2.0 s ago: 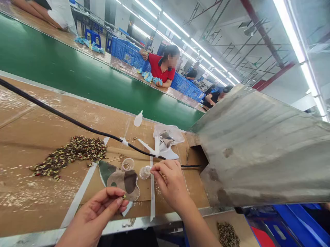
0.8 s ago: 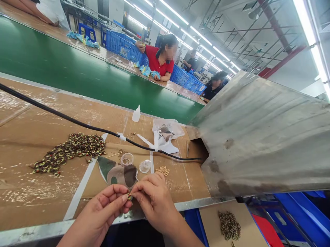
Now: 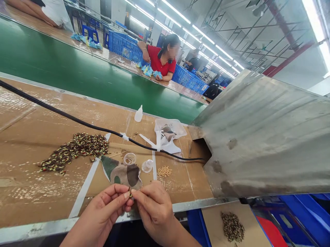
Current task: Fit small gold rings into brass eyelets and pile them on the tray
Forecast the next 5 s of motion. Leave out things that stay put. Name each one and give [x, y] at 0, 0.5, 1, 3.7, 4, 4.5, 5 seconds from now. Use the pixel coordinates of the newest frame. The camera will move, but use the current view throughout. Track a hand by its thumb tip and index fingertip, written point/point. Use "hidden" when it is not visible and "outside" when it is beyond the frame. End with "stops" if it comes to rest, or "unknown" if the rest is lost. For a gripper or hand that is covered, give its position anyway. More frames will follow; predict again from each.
small brass eyelet: [131, 195] [132, 195] [134, 200] [181, 171] stops
small gold ring: hidden hidden hidden [161, 179] [141, 193] stops
left hand: [131, 195]/[127, 194] [134, 197]/[128, 194] [135, 206]/[128, 202] unknown
right hand: [140, 200]/[133, 194] [139, 202]/[137, 196] [141, 204]/[140, 201] [165, 183]/[163, 184] [147, 197]/[144, 196] stops

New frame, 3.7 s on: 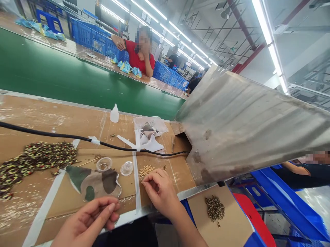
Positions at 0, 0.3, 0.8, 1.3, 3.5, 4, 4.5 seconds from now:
small gold ring: [142, 181] [117, 201] [117, 203] [119, 201] [128, 167] [110, 196] [103, 203]
right hand: [146, 185]/[145, 185] [124, 204]/[121, 203] [124, 204]/[121, 204] [124, 203]/[121, 204] [131, 165]/[132, 168] [116, 196]/[114, 198] [110, 203]/[108, 204]

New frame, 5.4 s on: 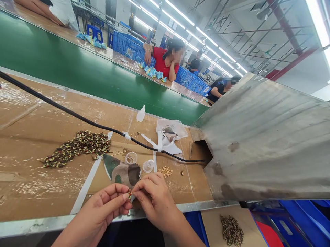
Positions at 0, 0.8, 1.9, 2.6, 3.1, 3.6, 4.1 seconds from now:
small brass eyelet: [129, 195] [128, 194] [130, 195] [132, 202] [132, 195] [129, 196] [140, 198]
left hand: [131, 193]/[128, 193] [130, 196]/[127, 193] [129, 200]/[127, 197] [127, 207]/[128, 206] [134, 196]/[126, 195] [134, 196]/[125, 195] [135, 198]/[133, 202]
right hand: [136, 193]/[135, 195] [137, 196]/[131, 194] [134, 203]/[133, 200] [139, 206]/[136, 202] [139, 200]/[134, 195] [139, 204]/[131, 196] [145, 198]/[142, 200]

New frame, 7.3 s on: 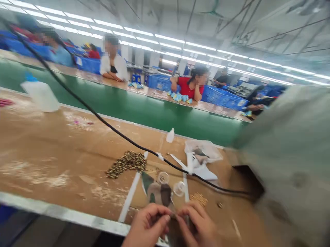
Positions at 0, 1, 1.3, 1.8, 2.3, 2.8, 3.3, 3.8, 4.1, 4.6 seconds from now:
left hand: [172, 217]/[171, 218] [174, 214]/[169, 215] [172, 215]/[169, 215] [170, 216]/[170, 219] [174, 218]/[172, 221] [169, 215]/[168, 219] [171, 217]/[169, 221] [173, 221]/[170, 226] [173, 221]/[171, 228] [174, 219]/[172, 221]
right hand: [180, 217]/[176, 221] [176, 216]/[172, 214] [176, 218]/[173, 216] [176, 221]/[172, 217] [175, 221]/[173, 218] [174, 223]/[171, 218] [176, 226]/[173, 221] [177, 227]/[173, 222] [177, 227]/[173, 223] [176, 217]/[174, 218]

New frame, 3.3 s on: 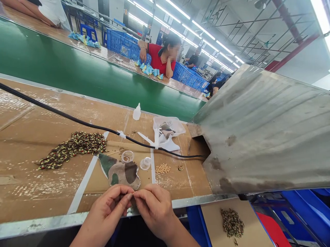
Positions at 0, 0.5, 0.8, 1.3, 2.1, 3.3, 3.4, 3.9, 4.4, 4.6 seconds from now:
small gold ring: [133, 194] [134, 196] [134, 196] [138, 191] [134, 194] [151, 163] [151, 161] [148, 161] stops
left hand: [133, 194]/[133, 196] [135, 197]/[134, 200] [135, 197]/[135, 202] [136, 196]/[136, 196] [134, 197]/[134, 199] [129, 193]/[128, 191] stops
right hand: [139, 200]/[136, 196] [140, 201]/[136, 197] [140, 201]/[137, 198] [139, 192]/[138, 193] [139, 198]/[136, 197] [155, 164]/[154, 166] [153, 162]/[153, 164] stops

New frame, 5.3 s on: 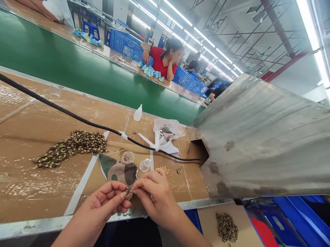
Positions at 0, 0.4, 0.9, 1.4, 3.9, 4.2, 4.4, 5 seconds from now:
small gold ring: hidden hidden hidden hidden hidden [160, 176] [137, 193] [133, 195]
right hand: [136, 191]/[133, 193] [136, 191]/[132, 194] [136, 194]/[129, 193] [137, 201]/[126, 192] [167, 174]/[165, 175] [163, 179]/[161, 179] [142, 196]/[140, 194] [138, 199]/[135, 196]

